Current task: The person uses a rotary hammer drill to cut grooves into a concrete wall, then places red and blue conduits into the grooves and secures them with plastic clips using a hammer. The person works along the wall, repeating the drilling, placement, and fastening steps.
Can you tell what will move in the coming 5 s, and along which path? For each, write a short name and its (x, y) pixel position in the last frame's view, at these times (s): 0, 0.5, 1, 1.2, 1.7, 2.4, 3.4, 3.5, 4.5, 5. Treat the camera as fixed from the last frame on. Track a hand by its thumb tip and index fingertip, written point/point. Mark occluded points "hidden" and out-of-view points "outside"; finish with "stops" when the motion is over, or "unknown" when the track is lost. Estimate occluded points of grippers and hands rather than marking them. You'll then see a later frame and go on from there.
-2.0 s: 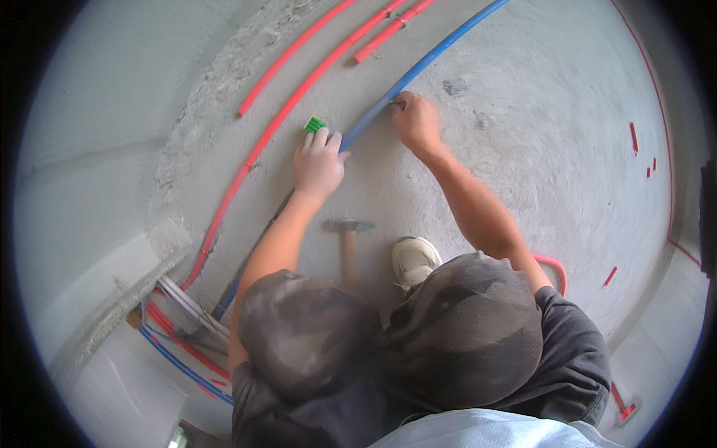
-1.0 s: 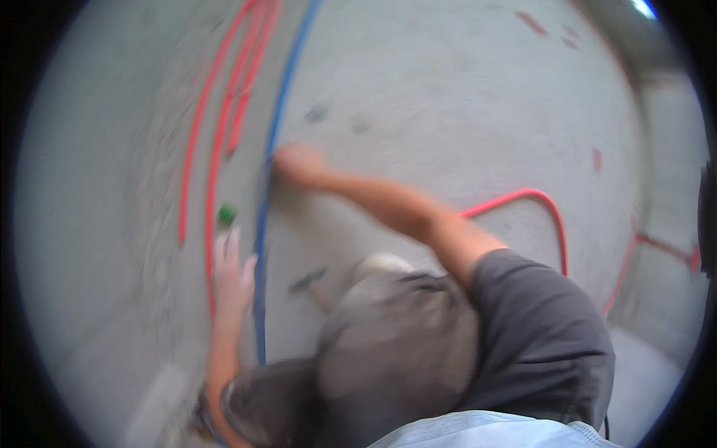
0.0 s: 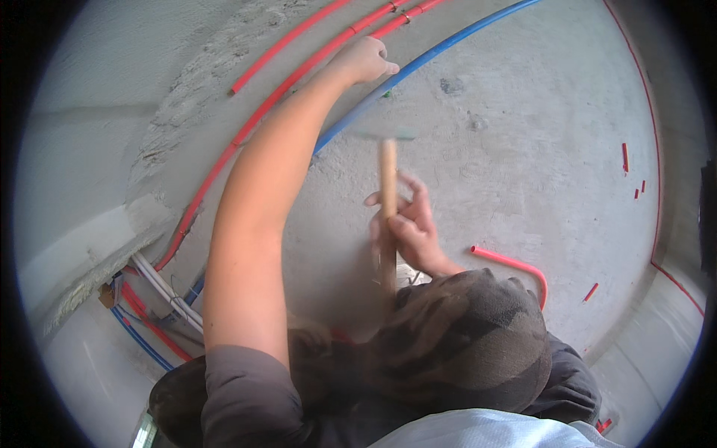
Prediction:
wooden-handled hammer: (388, 179) (434, 122) (420, 109) (443, 108) (417, 117) (400, 137) (405, 161) (406, 162) (451, 172) (430, 149)
open cardboard box of clips: hidden hidden hidden hidden hidden (109, 283) (133, 290) (133, 289) (135, 296) (136, 295)
left hand: (392, 74)/(380, 64) (401, 73)/(397, 61) (400, 62)/(397, 60) (401, 66)/(396, 59) (409, 79)/(400, 63) (145, 287)/(139, 286) (144, 294)/(135, 294) (145, 294)/(137, 294) (148, 299)/(147, 298) (257, 159)/(273, 137)
right hand: (388, 216)/(391, 179) (432, 161)/(436, 145) (425, 151)/(434, 141) (428, 146)/(436, 137) (433, 159)/(437, 153) (413, 152)/(422, 150) (379, 145)/(390, 144) (379, 146)/(391, 144) (451, 193)/(458, 197) (425, 183)/(427, 190)

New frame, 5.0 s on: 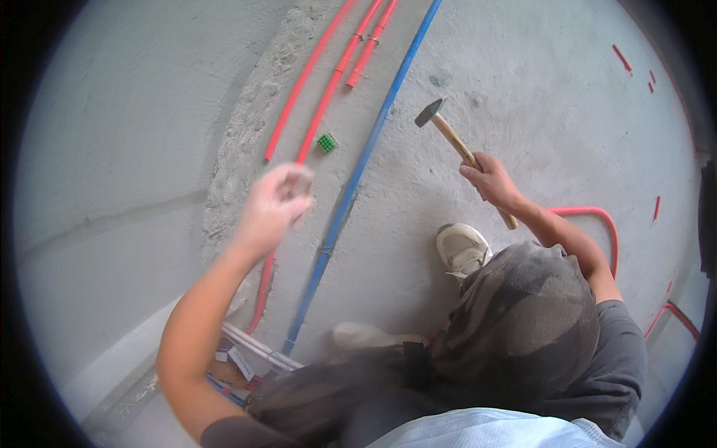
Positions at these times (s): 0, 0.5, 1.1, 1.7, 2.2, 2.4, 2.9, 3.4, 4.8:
wooden-handled hammer: (450, 136) (461, 146) (379, 45) (402, 62) (447, 106) (455, 105) (424, 109) (429, 90) (448, 115)
small copper-colored conduit clip: (308, 189) (374, 108) (387, 109) stops
left hand: (305, 200)/(312, 177) (370, 105)/(372, 104) (380, 113)/(382, 108) (383, 113)/(384, 109) (384, 110)/(389, 104) (386, 109)/(389, 103) (375, 121)/(373, 118) (368, 116)/(358, 111) (370, 117)/(362, 106)
right hand: (462, 169)/(467, 174) (466, 180)/(469, 184) (390, 69)/(398, 63) (399, 72)/(408, 72) (460, 139)/(459, 120) (459, 144)/(456, 119) (449, 138)/(447, 120) (450, 127)/(444, 107) (454, 144)/(455, 131)

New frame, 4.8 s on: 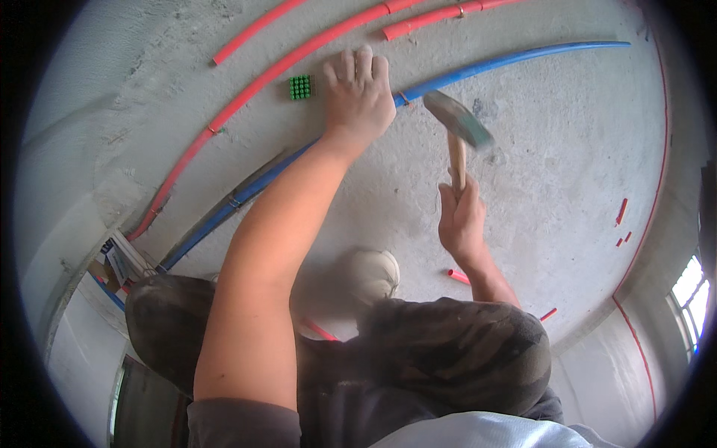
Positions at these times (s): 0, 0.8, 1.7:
wooden-handled hammer: (457, 151) (449, 175) hidden
left hand: (375, 83)/(377, 66) (362, 84)/(364, 71) (179, 292)/(178, 292)
right hand: (440, 184)/(450, 172) (442, 209)/(465, 192) (422, 72)/(439, 34)

